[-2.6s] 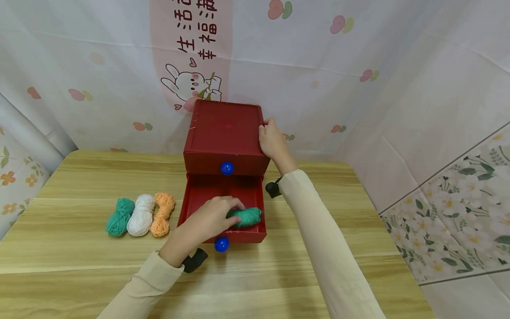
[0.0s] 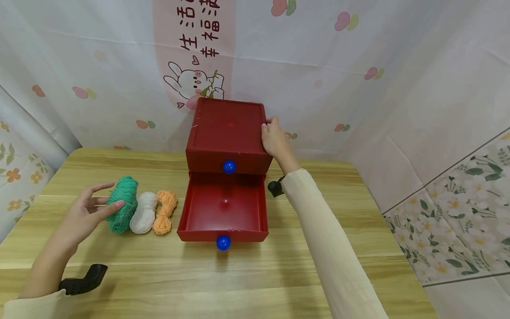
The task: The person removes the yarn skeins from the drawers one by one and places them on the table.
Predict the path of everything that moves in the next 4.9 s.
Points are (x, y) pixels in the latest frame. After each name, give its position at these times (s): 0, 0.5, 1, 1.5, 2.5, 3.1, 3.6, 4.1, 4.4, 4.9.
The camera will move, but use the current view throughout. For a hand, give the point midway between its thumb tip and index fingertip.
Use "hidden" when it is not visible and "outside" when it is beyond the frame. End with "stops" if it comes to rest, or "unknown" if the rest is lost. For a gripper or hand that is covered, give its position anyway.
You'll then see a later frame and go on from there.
green yarn skein: (122, 204) (100, 205) (102, 211) (104, 211) (105, 210) (107, 213) (111, 214) stops
left hand: (119, 193) (98, 202) (95, 205) (97, 206) (105, 210) (104, 211) (107, 211) (122, 203) (174, 224) (225, 248)

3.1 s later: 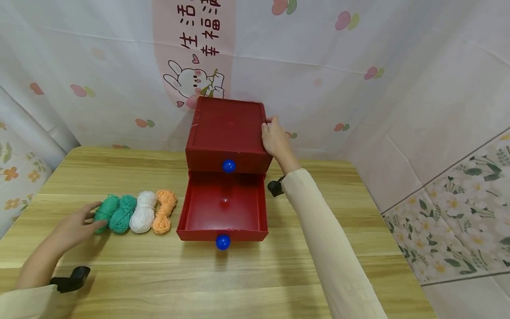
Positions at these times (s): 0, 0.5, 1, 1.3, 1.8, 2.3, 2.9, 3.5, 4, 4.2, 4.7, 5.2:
red drawer with blue knob: (224, 211) (224, 211) (224, 211) (224, 211) (224, 211) (225, 210) (227, 206) (227, 196) (227, 195) (228, 195) (228, 190) (226, 186)
left hand: (103, 210) (106, 210) (122, 203) (174, 224) (225, 248) (229, 246) (231, 242) (231, 226) (231, 225) (232, 224) (231, 215) (230, 201)

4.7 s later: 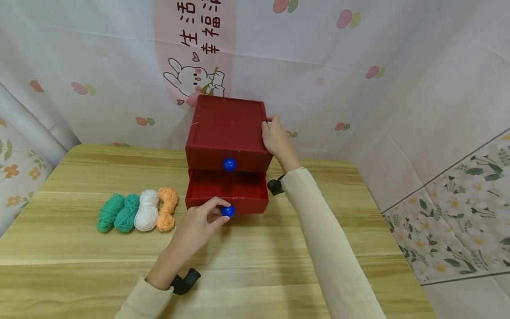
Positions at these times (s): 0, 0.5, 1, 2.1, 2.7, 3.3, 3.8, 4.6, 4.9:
red drawer with blue knob: (228, 189) (226, 184) (227, 180) stops
red drawer with blue knob: hidden hidden (227, 194) (227, 194) (226, 194) (226, 196) (225, 199) (225, 204) (224, 206)
left hand: (231, 214) (230, 200) (232, 187) (228, 198) (230, 198) (231, 203) (230, 214) (227, 226) (227, 231)

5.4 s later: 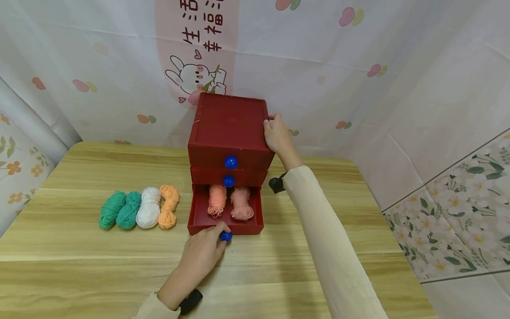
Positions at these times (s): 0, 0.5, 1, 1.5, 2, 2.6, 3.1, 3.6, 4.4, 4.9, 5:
coral yarn skein: (218, 200) (218, 200) (218, 200) (218, 200) (220, 207) (224, 208) (224, 209) (221, 207) (172, 202) (119, 197) (109, 196)
left hand: (229, 239) (229, 250) (230, 255) (225, 226) (218, 202) (226, 206) (228, 208) (225, 206) (172, 200) (118, 192) (108, 191)

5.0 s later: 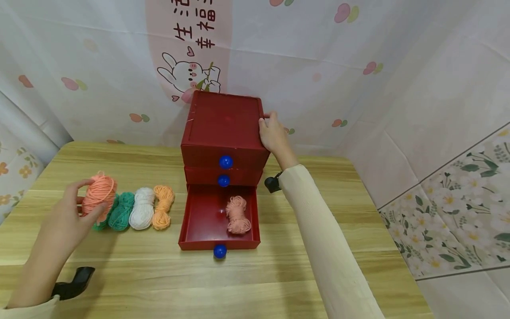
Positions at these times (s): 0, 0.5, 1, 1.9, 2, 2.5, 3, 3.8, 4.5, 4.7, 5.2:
coral yarn skein: (98, 198) (70, 201) (76, 206) (83, 207) (83, 208) (80, 209) stops
left hand: (99, 193) (69, 198) (75, 204) (83, 207) (82, 207) (84, 200) (139, 194) (222, 208) (242, 213) stops

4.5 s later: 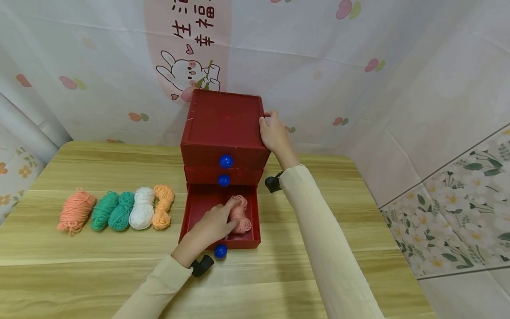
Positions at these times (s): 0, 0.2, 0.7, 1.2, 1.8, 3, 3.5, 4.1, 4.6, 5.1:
pale pink yarn skein: (239, 214) (239, 215) (238, 215) (238, 216) (233, 217) (139, 203) (77, 199) (42, 201) (49, 208) (56, 210)
left hand: (242, 212) (243, 213) (241, 213) (240, 213) (233, 214) (129, 201) (67, 196) (32, 192) (37, 202) (48, 207)

